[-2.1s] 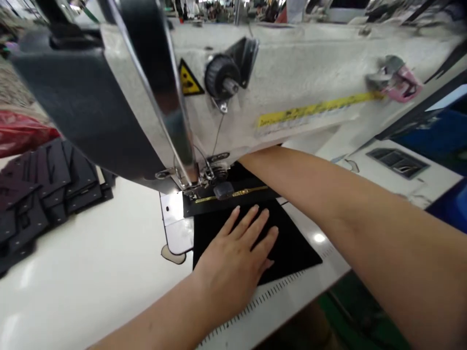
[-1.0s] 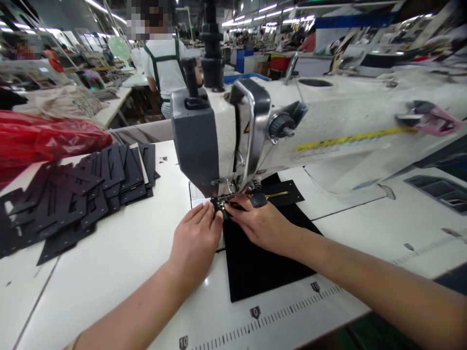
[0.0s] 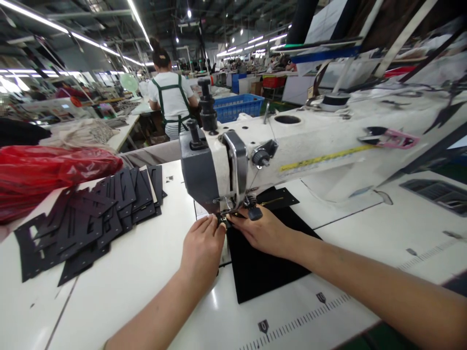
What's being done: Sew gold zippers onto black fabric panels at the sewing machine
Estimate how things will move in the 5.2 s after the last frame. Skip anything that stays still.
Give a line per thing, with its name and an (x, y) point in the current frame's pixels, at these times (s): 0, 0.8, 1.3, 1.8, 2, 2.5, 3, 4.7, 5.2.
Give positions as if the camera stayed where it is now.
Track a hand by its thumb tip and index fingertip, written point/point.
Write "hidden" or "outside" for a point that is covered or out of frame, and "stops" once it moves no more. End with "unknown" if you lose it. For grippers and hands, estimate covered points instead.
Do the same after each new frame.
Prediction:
black fabric panel with framed gold zipper: (263, 238) (261, 239) (263, 236) (247, 283) (246, 286) (259, 278) (261, 257) (266, 260) (273, 272)
left hand: (221, 232)/(226, 228) (218, 230)/(224, 228) (215, 229)/(222, 229) (214, 263)/(222, 245) (213, 262)/(218, 240) (228, 251)/(234, 243) (219, 248)/(228, 243) (221, 237)/(224, 243) (224, 242)/(225, 251)
right hand: (238, 223)/(233, 227) (234, 223)/(228, 224) (237, 225)/(233, 215) outside/(247, 307) (285, 337)/(253, 315) (294, 275)/(263, 262) (289, 314)/(257, 301) (263, 213)/(264, 223) unknown

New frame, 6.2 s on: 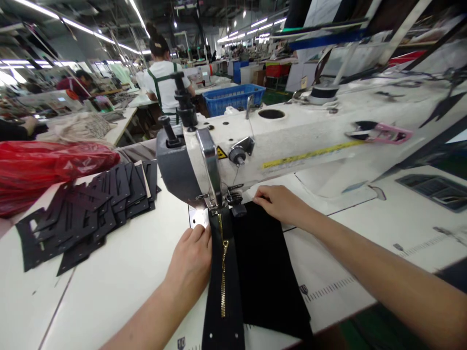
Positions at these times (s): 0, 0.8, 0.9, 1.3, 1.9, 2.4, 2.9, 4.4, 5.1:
black fabric panel with framed gold zipper: (254, 272) (266, 260) (264, 263) (256, 267) (256, 267) (259, 259) (255, 255) (251, 237) (242, 226)
left hand: (209, 246)/(214, 249) (215, 243)/(219, 240) (216, 242)/(219, 239) (210, 241)/(214, 224) (215, 244)/(224, 232) (213, 239)/(221, 228) (215, 255)/(225, 243) (219, 263)/(229, 251) (217, 238)/(224, 231)
right hand: (255, 199)/(256, 204) (260, 192)/(260, 196) (251, 200)/(251, 204) (232, 232)/(220, 219) (231, 233)/(222, 220) (228, 239)/(221, 230) (237, 259)/(224, 238) (233, 248)/(223, 230) (226, 223)/(218, 217)

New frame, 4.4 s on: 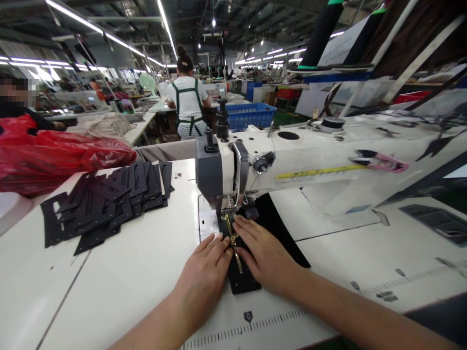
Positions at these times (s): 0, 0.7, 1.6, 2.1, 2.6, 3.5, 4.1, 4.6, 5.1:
black fabric panel with framed gold zipper: (259, 241) (250, 231) (249, 229) (247, 218) (257, 223) (253, 216) (243, 213) stops
left hand: (227, 262)/(237, 253) (227, 239)/(233, 233) (218, 243)/(232, 231) (227, 235)/(222, 237) (224, 247)/(233, 245) (222, 242)/(229, 237) (224, 227)/(227, 229) (224, 226)/(226, 228) (221, 223)/(223, 226)
right hand: (242, 249)/(233, 232) (235, 226)/(228, 220) unknown

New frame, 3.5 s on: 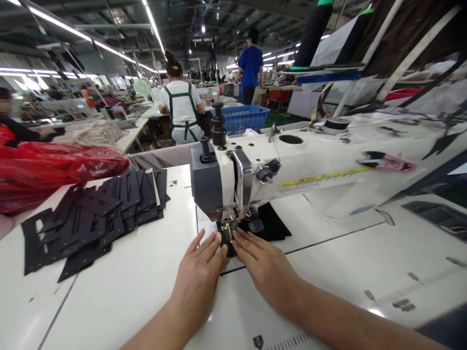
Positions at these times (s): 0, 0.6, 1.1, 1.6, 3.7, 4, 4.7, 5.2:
black fabric panel with framed gold zipper: (255, 226) (245, 222) (244, 224) (244, 221) (280, 245) (272, 249) (266, 248) (264, 247)
left hand: (224, 257)/(232, 250) (225, 240)/(229, 241) (225, 238)/(227, 240) (222, 234)/(224, 238) (285, 285)/(295, 260) (226, 256)/(229, 243) (223, 246)/(229, 239) (223, 243)/(229, 235)
right hand: (244, 254)/(231, 243) (241, 234)/(230, 231) (239, 234)/(229, 232) (238, 232)/(227, 233) unknown

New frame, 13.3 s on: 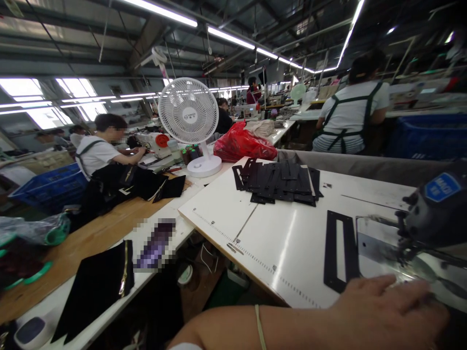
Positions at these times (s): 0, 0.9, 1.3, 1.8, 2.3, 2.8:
left hand: outside/(448, 321) outside outside/(464, 297) outside outside outside/(413, 280)

